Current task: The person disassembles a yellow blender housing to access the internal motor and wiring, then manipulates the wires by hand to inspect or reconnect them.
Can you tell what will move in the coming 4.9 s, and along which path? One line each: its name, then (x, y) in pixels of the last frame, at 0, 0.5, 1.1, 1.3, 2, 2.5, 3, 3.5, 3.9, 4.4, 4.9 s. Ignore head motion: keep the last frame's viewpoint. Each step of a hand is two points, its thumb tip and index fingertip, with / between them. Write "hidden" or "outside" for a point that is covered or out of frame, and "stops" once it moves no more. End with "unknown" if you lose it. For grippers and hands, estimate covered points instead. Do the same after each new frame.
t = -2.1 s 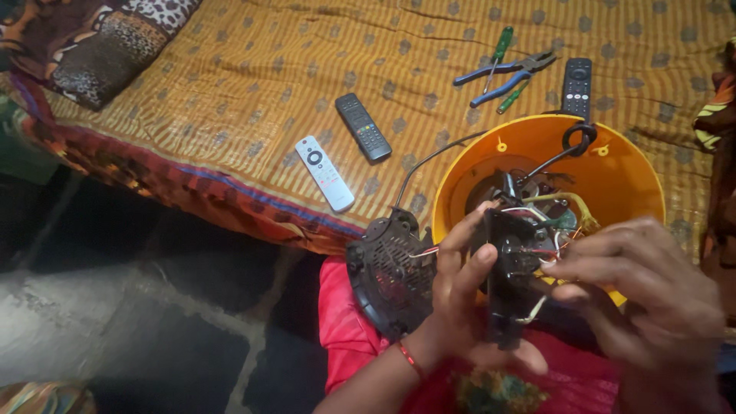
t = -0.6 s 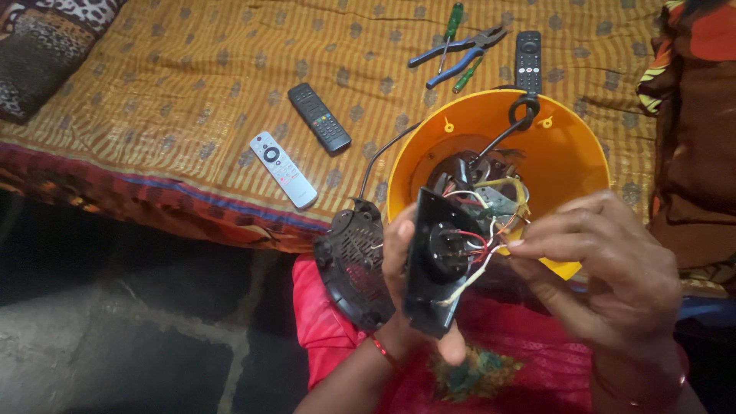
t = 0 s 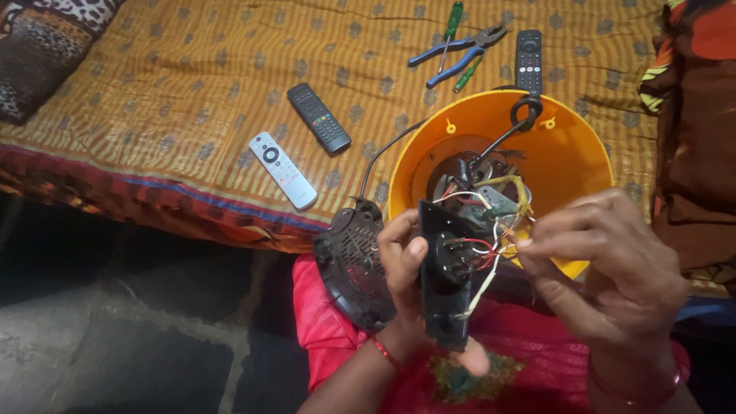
black switch panel with wires: (446, 271) (449, 276) (453, 274) (454, 274) (453, 272) (457, 274) (472, 275) (480, 268) (475, 267) (472, 273) (470, 276)
left hand: (488, 370)/(411, 250) (500, 360)/(416, 251) (506, 353)/(426, 250) (503, 352)/(423, 252) (497, 358)/(424, 249) (506, 372)/(437, 253) (525, 358)/(452, 274) (504, 297)/(487, 295) (503, 290)/(440, 259) (499, 286)/(418, 264) (500, 290)/(432, 273)
right hand: (518, 255)/(529, 244) (510, 289)/(516, 266) (487, 266)/(511, 256) (488, 272)/(508, 261) (484, 276)/(493, 261) (480, 283)/(500, 262) (529, 278)/(528, 256) (515, 266)/(510, 244) (509, 274)/(510, 251) (512, 279)/(506, 247) (505, 290)/(511, 243)

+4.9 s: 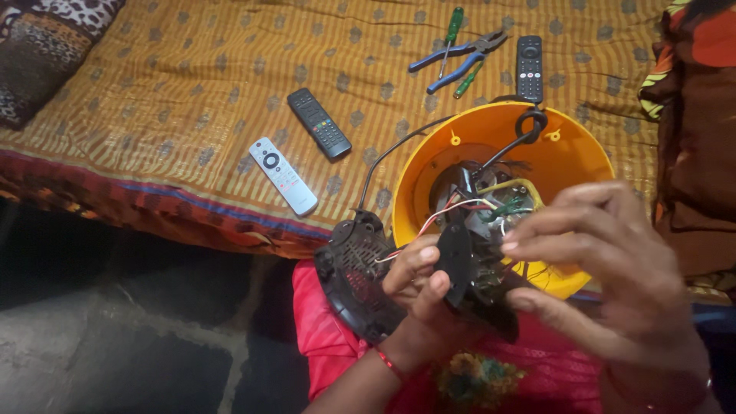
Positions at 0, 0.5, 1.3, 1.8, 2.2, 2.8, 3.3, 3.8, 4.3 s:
black switch panel with wires: (474, 281) (467, 291) (449, 285) (444, 290) (447, 291) (457, 300) (464, 298) (484, 287) (477, 289)
left hand: (503, 294)/(438, 279) (437, 282)/(459, 233) (467, 268)/(408, 247) (489, 314)/(427, 245) (423, 276)/(440, 231) (427, 330)/(438, 250) (435, 338)/(446, 250) (496, 301)/(453, 233) (462, 301)/(451, 227)
right hand: (511, 295)/(517, 248) (544, 250)/(538, 235) (509, 302)/(505, 267) (504, 267)/(524, 234) (506, 295)/(519, 284) (514, 293)/(499, 287) (511, 296)/(504, 289) (525, 275)/(525, 267) (513, 281)/(519, 276)

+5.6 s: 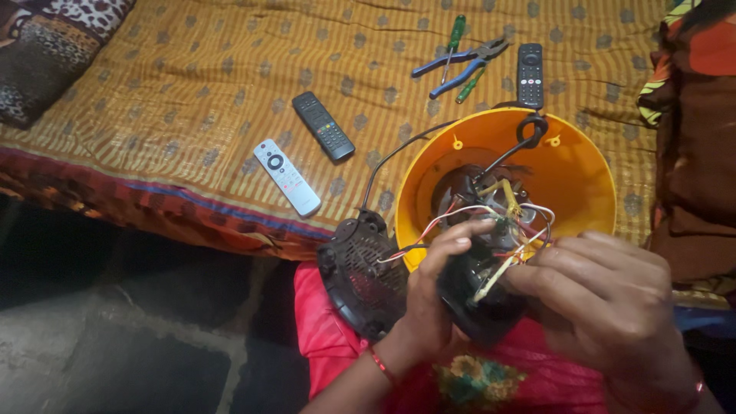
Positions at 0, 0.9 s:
left hand: (507, 308)/(464, 247) (470, 287)/(453, 234)
right hand: (531, 280)/(518, 273) (504, 291)/(520, 271)

